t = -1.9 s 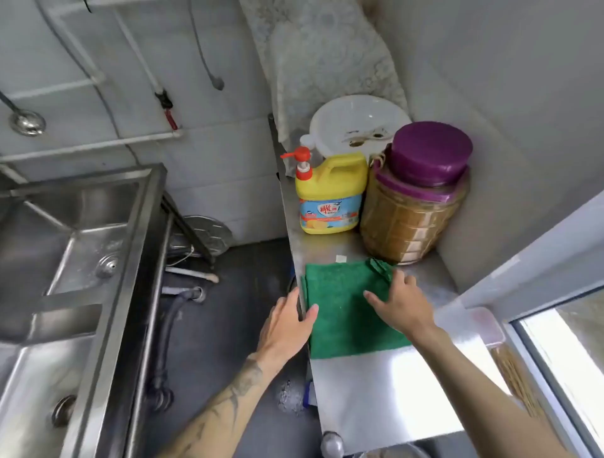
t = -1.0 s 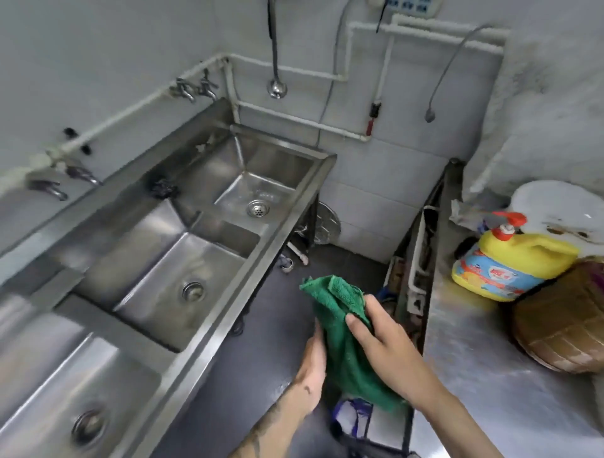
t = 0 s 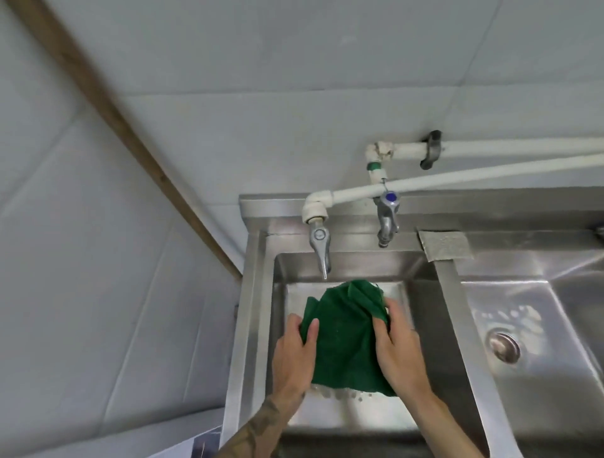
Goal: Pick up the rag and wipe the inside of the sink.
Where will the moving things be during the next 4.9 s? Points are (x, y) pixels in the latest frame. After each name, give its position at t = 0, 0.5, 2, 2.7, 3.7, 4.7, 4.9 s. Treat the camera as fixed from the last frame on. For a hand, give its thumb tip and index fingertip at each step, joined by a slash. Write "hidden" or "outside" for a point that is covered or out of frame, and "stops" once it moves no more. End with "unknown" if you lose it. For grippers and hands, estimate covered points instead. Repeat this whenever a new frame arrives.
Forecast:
green cleaning rag: (346, 338) (312, 302) (321, 307) (316, 316) (325, 305) (323, 304) (308, 325)
left hand: (315, 317)/(309, 331) (293, 297)/(287, 291) (281, 316)/(267, 294) (276, 332)/(264, 307) (274, 339)/(264, 312) stops
right hand: (379, 316)/(371, 302) (332, 293)/(336, 283) (306, 308)/(304, 294) (299, 323)/(303, 303) (314, 305)/(314, 290) (312, 304)/(311, 290) (295, 330)/(291, 314)

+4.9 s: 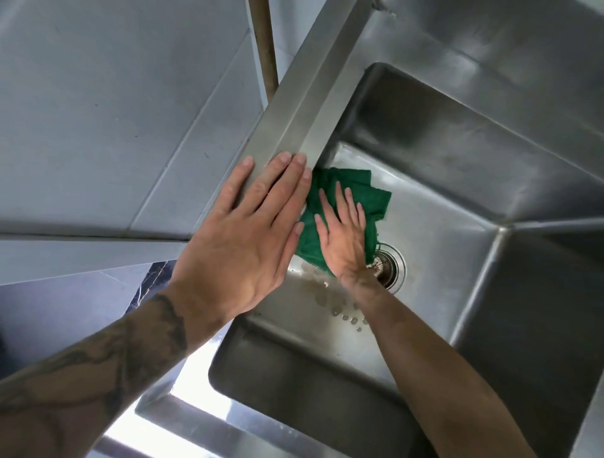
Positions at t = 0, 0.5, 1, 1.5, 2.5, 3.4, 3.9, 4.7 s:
green cleaning rag: (342, 217) (332, 242) (337, 248) (332, 262) (325, 294) (341, 317) (346, 317) (347, 322)
left hand: (299, 220)/(303, 164) (303, 220)/(305, 162) (302, 219)/(304, 162) (303, 221)/(305, 163) (303, 222)/(305, 163) (306, 243)/(298, 176) (296, 274)/(285, 207) (294, 274)/(287, 210)
right hand: (321, 214)/(326, 191) (315, 244)/(315, 218) (319, 249)/(319, 222) (316, 267)/(313, 239) (312, 308)/(300, 283) (332, 339)/(317, 313) (328, 336)/(316, 308) (323, 343)/(309, 317)

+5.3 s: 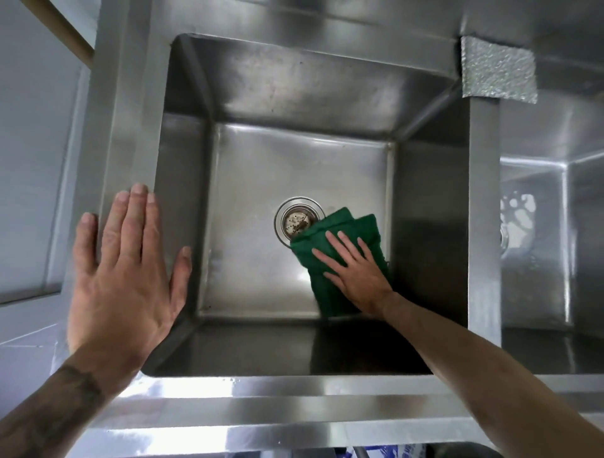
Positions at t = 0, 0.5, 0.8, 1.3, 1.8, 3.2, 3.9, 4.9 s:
green cleaning rag: (342, 259) (353, 239) (353, 246) (361, 208) (318, 180) (316, 177) (221, 156) (201, 136)
left hand: (182, 248)/(141, 193) (179, 246)/(141, 195) (179, 257)/(144, 210) (179, 248)/(143, 196) (178, 247)/(143, 196) (155, 232)/(149, 189) (149, 229)/(149, 189) (146, 227)/(148, 189)
right hand: (327, 271)/(318, 246) (332, 236)/(335, 212) (337, 247)/(339, 223) (345, 204)/(351, 183) (302, 175)/(306, 154) (292, 169)/(307, 158) (201, 139)/(211, 133) (197, 112)/(201, 103)

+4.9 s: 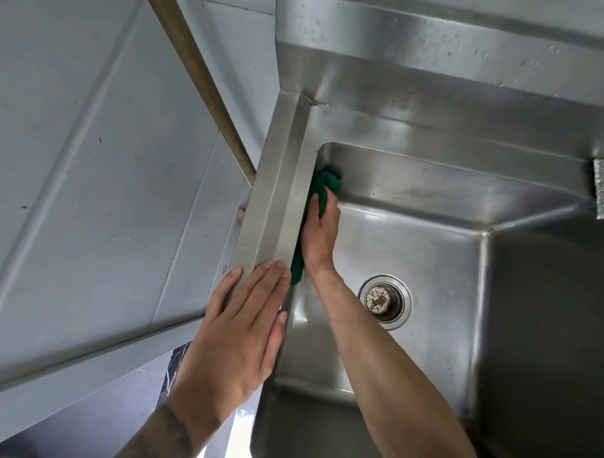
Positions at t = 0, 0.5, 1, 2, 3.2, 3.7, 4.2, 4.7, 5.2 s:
green cleaning rag: (314, 215) (306, 243) (301, 267) (293, 300) (291, 314) (290, 383) (315, 425) (331, 436) (355, 442)
left hand: (278, 310)/(280, 271) (280, 310)/(280, 271) (277, 309)/(278, 273) (277, 307)/(279, 272) (275, 306)/(281, 268) (275, 382)/(264, 336) (282, 439)/(252, 390) (283, 441)/(251, 389) (279, 444)/(250, 391)
right hand: (317, 197)/(318, 187) (309, 226)/(313, 214) (304, 255)/(307, 238) (295, 287)/(297, 269) (282, 313)/(288, 299) (275, 380)/(274, 360) (310, 419)/(298, 424) (329, 430)/(315, 429) (365, 447)/(347, 436)

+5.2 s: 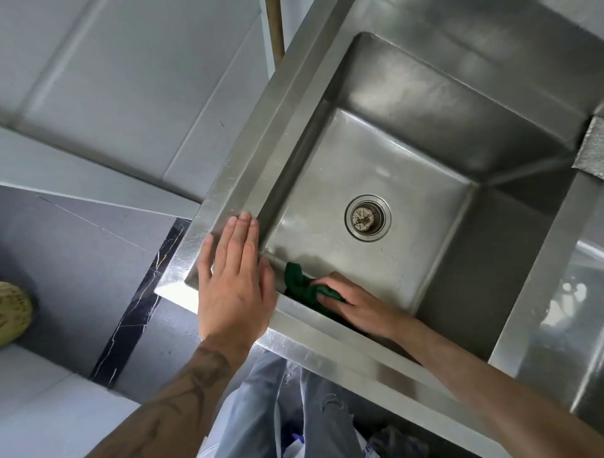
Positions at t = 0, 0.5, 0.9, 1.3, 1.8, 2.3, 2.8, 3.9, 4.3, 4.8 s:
green cleaning rag: (314, 294) (335, 303) (358, 314) (356, 311) (365, 318) (367, 313) (379, 323) (421, 304) (433, 316) (446, 316)
left hand: (259, 259)/(245, 220) (270, 259)/(246, 226) (327, 292)/(302, 266) (326, 292)/(306, 270) (328, 292)/(308, 272) (327, 291)/(307, 273) (327, 293)/(309, 278) (427, 288)/(411, 289) (454, 307)/(435, 292) (463, 291)/(456, 292)
right hand: (321, 297)/(309, 289) (344, 304)/(331, 295) (360, 315)/(347, 312) (358, 306)/(347, 302) (369, 317)/(357, 314) (370, 312)/(360, 301) (382, 321)/(371, 315) (532, 340)/(555, 317) (527, 332)/(539, 307) (533, 330)/(535, 305)

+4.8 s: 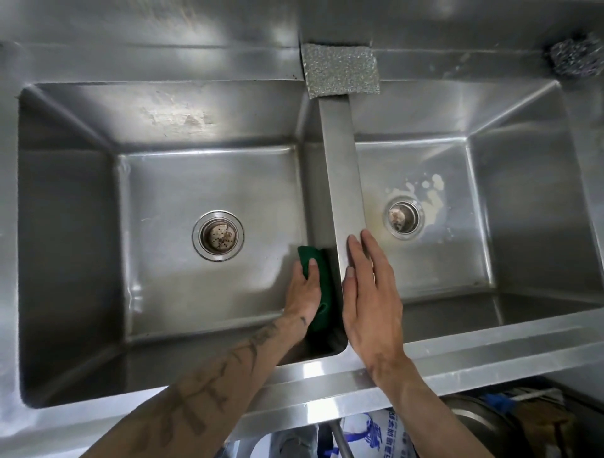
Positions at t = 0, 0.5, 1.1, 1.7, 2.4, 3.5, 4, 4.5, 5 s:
green cleaning rag: (316, 287) (314, 276) (315, 250) (316, 207) (305, 204) (310, 148) (311, 201) (312, 259) (314, 290)
left hand: (314, 256)/(318, 258) (310, 250)/(315, 258) (308, 213)/(316, 223) (312, 173)/(317, 188) (302, 171)/(306, 181) (310, 113)/(312, 128) (310, 182)/(313, 193) (316, 240)/(319, 247) (320, 272)/(319, 275)
right hand: (354, 267)/(355, 238) (349, 234)/(345, 211) (350, 231)/(345, 205) stops

